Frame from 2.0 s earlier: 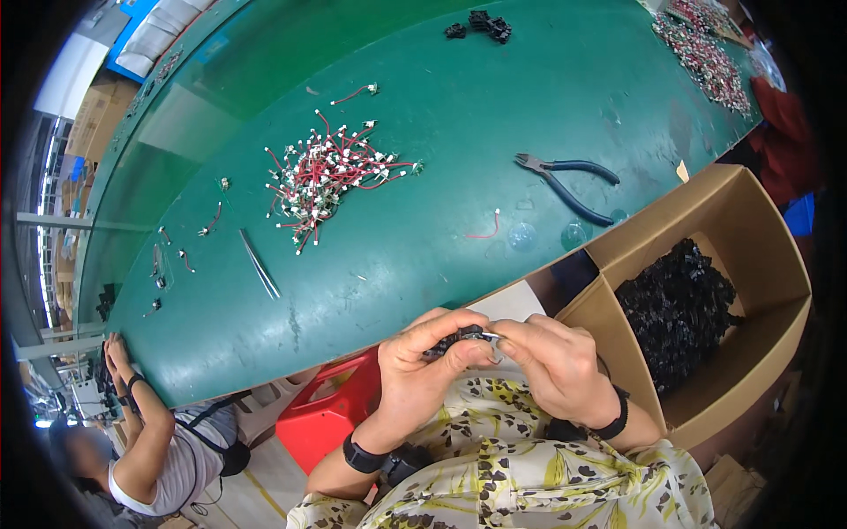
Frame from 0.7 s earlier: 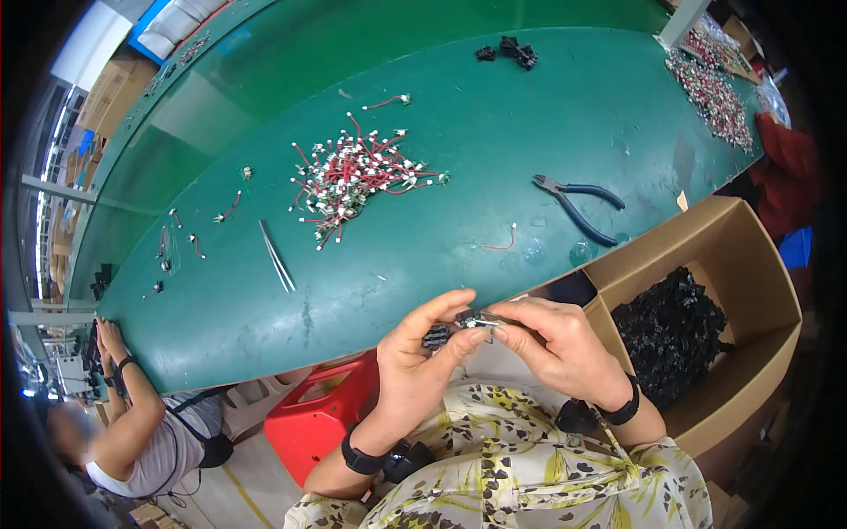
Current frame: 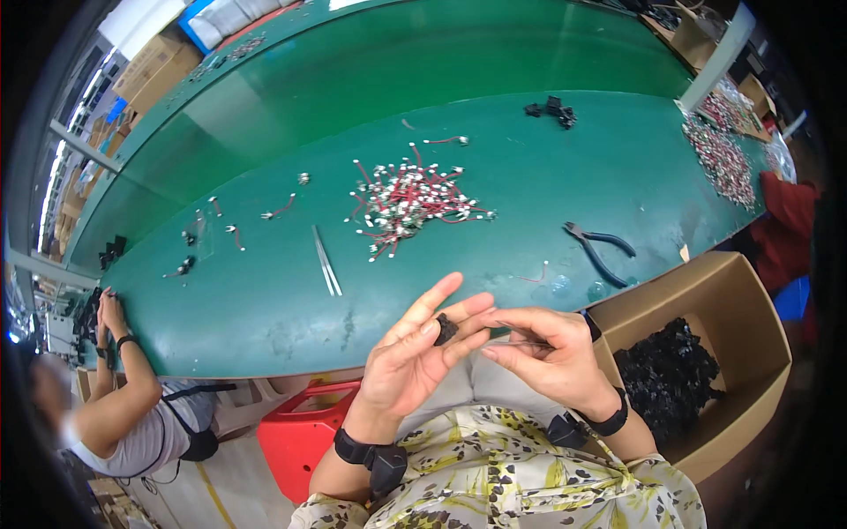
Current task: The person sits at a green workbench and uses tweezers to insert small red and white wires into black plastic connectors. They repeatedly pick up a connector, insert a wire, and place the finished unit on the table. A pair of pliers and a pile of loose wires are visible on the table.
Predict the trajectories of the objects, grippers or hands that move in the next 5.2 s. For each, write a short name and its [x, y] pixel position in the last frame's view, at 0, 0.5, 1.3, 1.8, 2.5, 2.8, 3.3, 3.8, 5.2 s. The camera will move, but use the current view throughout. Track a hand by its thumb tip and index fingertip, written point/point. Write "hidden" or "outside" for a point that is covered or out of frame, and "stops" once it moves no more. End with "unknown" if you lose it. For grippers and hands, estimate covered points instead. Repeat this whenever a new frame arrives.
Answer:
metal tweezers: [519, 343] [541, 344] [546, 321] [530, 337] [501, 214] [527, 236] [566, 320] [570, 365] [564, 351]
black plastic connector: [443, 328] [495, 340] [494, 332] [496, 344] [476, 306] [495, 304] [502, 352] [507, 344] [512, 352]
red wire with white ends: [479, 210] [479, 210] [479, 210] [479, 210] [488, 230] [509, 234] [539, 318] [550, 348] [531, 334]
left hand: [434, 321]/[451, 276] [479, 336]/[503, 291] [479, 332]/[497, 298] [482, 354]/[501, 328] [477, 317]/[485, 293] [504, 320]/[504, 285] [508, 373]/[515, 338] [509, 367]/[510, 325] [514, 361]/[523, 315]
right hand: [494, 353]/[489, 316] [510, 355]/[505, 322] [514, 341]/[505, 303] [510, 355]/[494, 326] [500, 223]/[503, 211] [507, 248]/[510, 250] [536, 337]/[529, 323] [534, 360]/[539, 344] [524, 373]/[521, 331]

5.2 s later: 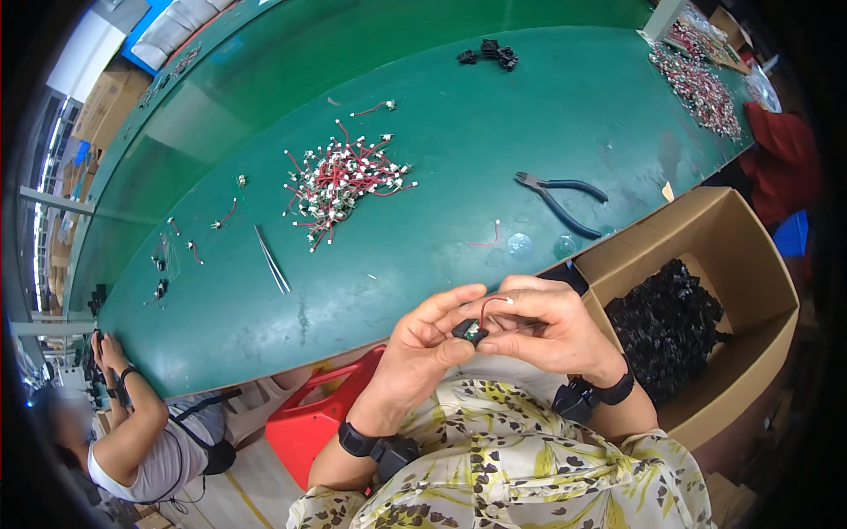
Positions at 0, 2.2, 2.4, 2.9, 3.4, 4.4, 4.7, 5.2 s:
metal tweezers: [527, 324] [502, 370] [500, 376] [499, 371] [499, 363] [526, 332] [479, 343] [476, 333]
red wire with white ends: [487, 308] [495, 353] [497, 359] [488, 352] [487, 343] [475, 375] [473, 368] [476, 348]
left hand: [469, 342]/[478, 287] [463, 352]/[474, 317] [465, 349]/[476, 315] [461, 338]/[472, 305] [463, 331]/[473, 301] [466, 358]/[475, 327] [459, 355]/[465, 321] [461, 340]/[464, 316]
right hand: [485, 352]/[472, 307] [494, 349]/[487, 327] [501, 346]/[485, 335] [505, 340]/[486, 326] [494, 338]/[479, 322] [500, 355]/[493, 314] [497, 351]/[492, 336] [487, 342]/[481, 323]

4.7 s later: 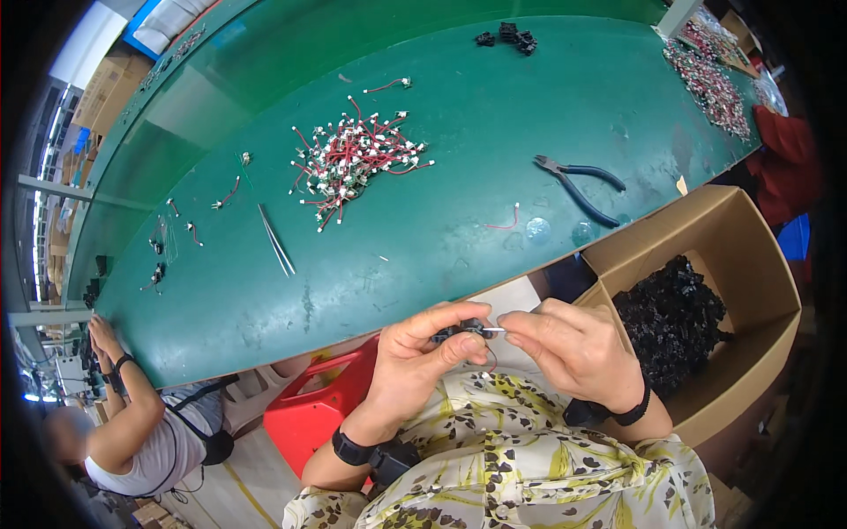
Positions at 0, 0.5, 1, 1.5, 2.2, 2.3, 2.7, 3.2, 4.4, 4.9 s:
metal tweezers: [498, 331] [493, 320] [501, 314] [488, 310] hidden hidden hidden hidden [503, 287] [490, 296]
black plastic connector: [472, 328] [471, 317] [471, 316] [471, 312] [456, 311] [459, 315] [455, 328] [448, 318] hidden hidden
black plastic connector: [443, 336] [445, 327] [439, 323] [427, 333] [410, 346] [409, 352] hidden hidden hidden [415, 308]
red wire with white ends: [492, 357] [495, 337] [494, 331] [486, 330] [467, 345] [464, 350] hidden hidden hidden hidden
left hand: [475, 343]/[482, 308] [478, 328]/[481, 302] [482, 328]/[473, 298] [477, 324]/[473, 299] [466, 340]/[447, 293] [466, 344]/[451, 299] [467, 346]/[450, 302] [459, 335]/[435, 294] [289, 292]/[282, 275] [348, 249]/[416, 222]
right hand: [516, 339]/[511, 323] [505, 330]/[499, 309] [511, 325]/[502, 301] [498, 313]/[492, 300] [481, 317]/[459, 310] [481, 318]/[459, 312] [473, 318]/[444, 318] [470, 310]/[448, 306] [472, 319]/[463, 282] [446, 327]/[440, 276]

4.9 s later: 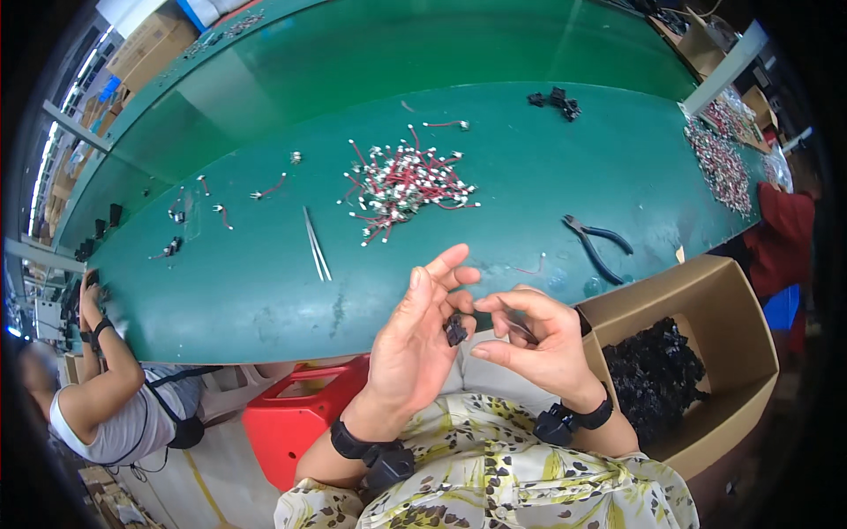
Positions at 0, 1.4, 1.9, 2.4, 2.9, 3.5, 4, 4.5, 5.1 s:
metal tweezers: [520, 328] [520, 230] [491, 201] [541, 279] [535, 344] [545, 397] [538, 409] [543, 388] [531, 373]
black plastic connector: [455, 329] [457, 313] [461, 304] [438, 279] [463, 326] [488, 358] [502, 364] [501, 364] [510, 360]
red wire with white ends: hidden hidden [459, 203] [489, 290] [507, 336] [512, 369] [517, 372] [511, 371] [517, 364]
left hand: [410, 267]/[465, 254] [452, 325]/[458, 280] [469, 325]/[468, 286] [451, 289]/[443, 263] [482, 339]/[466, 307] [485, 377]/[503, 337] [500, 385]/[517, 344] [503, 387]/[517, 347] [503, 360]/[514, 329]
right hand: [478, 350]/[480, 304] [501, 245]/[503, 223] [482, 214]/[488, 202] [515, 311]/[521, 303] [511, 361]/[511, 338] [528, 373]/[519, 368] [525, 381]/[523, 372] [522, 379]/[518, 358] [529, 369]/[519, 338]

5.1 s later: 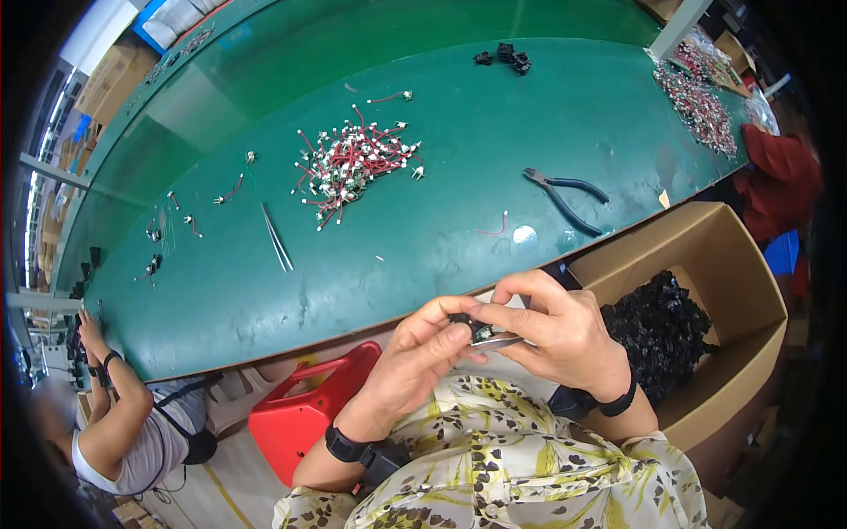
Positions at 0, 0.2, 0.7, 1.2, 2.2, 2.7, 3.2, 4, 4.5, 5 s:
metal tweezers: [500, 341] [501, 352] [524, 337] [487, 325] [486, 315] [476, 318] [477, 311] [465, 314] [461, 301] [494, 304]
black plastic connector: [476, 329] [484, 339] [477, 324] [464, 320] [453, 312] [452, 313] [451, 313] [451, 318] [450, 301] [451, 309]
red wire with white ends: [484, 333] [488, 340] [494, 339] [500, 337] [492, 322] hidden hidden hidden hidden [443, 315]
left hand: [468, 331]/[478, 296] [467, 335]/[482, 318] [466, 330]/[479, 306] [464, 329]/[472, 303] [454, 324]/[454, 297] [462, 329]/[464, 305] [456, 331]/[449, 298] [457, 332]/[453, 303] [458, 315]/[453, 286] [455, 330]/[446, 293]
right hand: [500, 337]/[479, 305] [500, 352]/[475, 317] [516, 346]/[511, 316] [515, 336]/[495, 309] [488, 327]/[482, 301] [484, 328]/[477, 311] [479, 325]/[474, 301] [481, 321]/[472, 302] [473, 311]/[469, 291] [466, 315]/[462, 286]

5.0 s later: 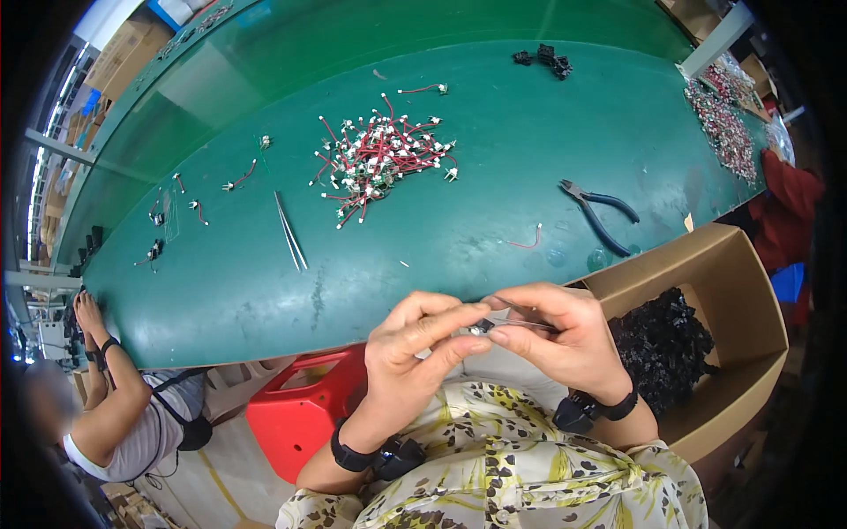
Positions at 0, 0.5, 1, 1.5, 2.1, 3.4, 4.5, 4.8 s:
metal tweezers: [527, 324] [520, 323] [502, 313] [497, 312] [487, 318] [482, 317] [519, 304] [506, 172]
black plastic connector: [482, 325] [475, 320] [473, 311] [476, 313] [477, 319] hidden hidden hidden
black plastic connector: hidden hidden hidden hidden hidden hidden [464, 307] [445, 282]
red wire with white ends: [472, 331] [464, 324] [464, 314] [468, 317] [469, 323] hidden hidden hidden
left hand: [483, 347]/[479, 309] [474, 340]/[472, 300] [470, 325]/[478, 290] [473, 329]/[481, 293] [483, 329]/[484, 302] [289, 293]/[295, 264] [459, 316]/[475, 269] [447, 294]/[454, 258]
right hand: [497, 333]/[495, 302] [496, 341]/[492, 312] [503, 326]/[498, 299] [504, 325]/[499, 302] [501, 324]/[503, 314] [475, 327]/[470, 304] [484, 311]/[479, 290] [473, 181]/[488, 176]

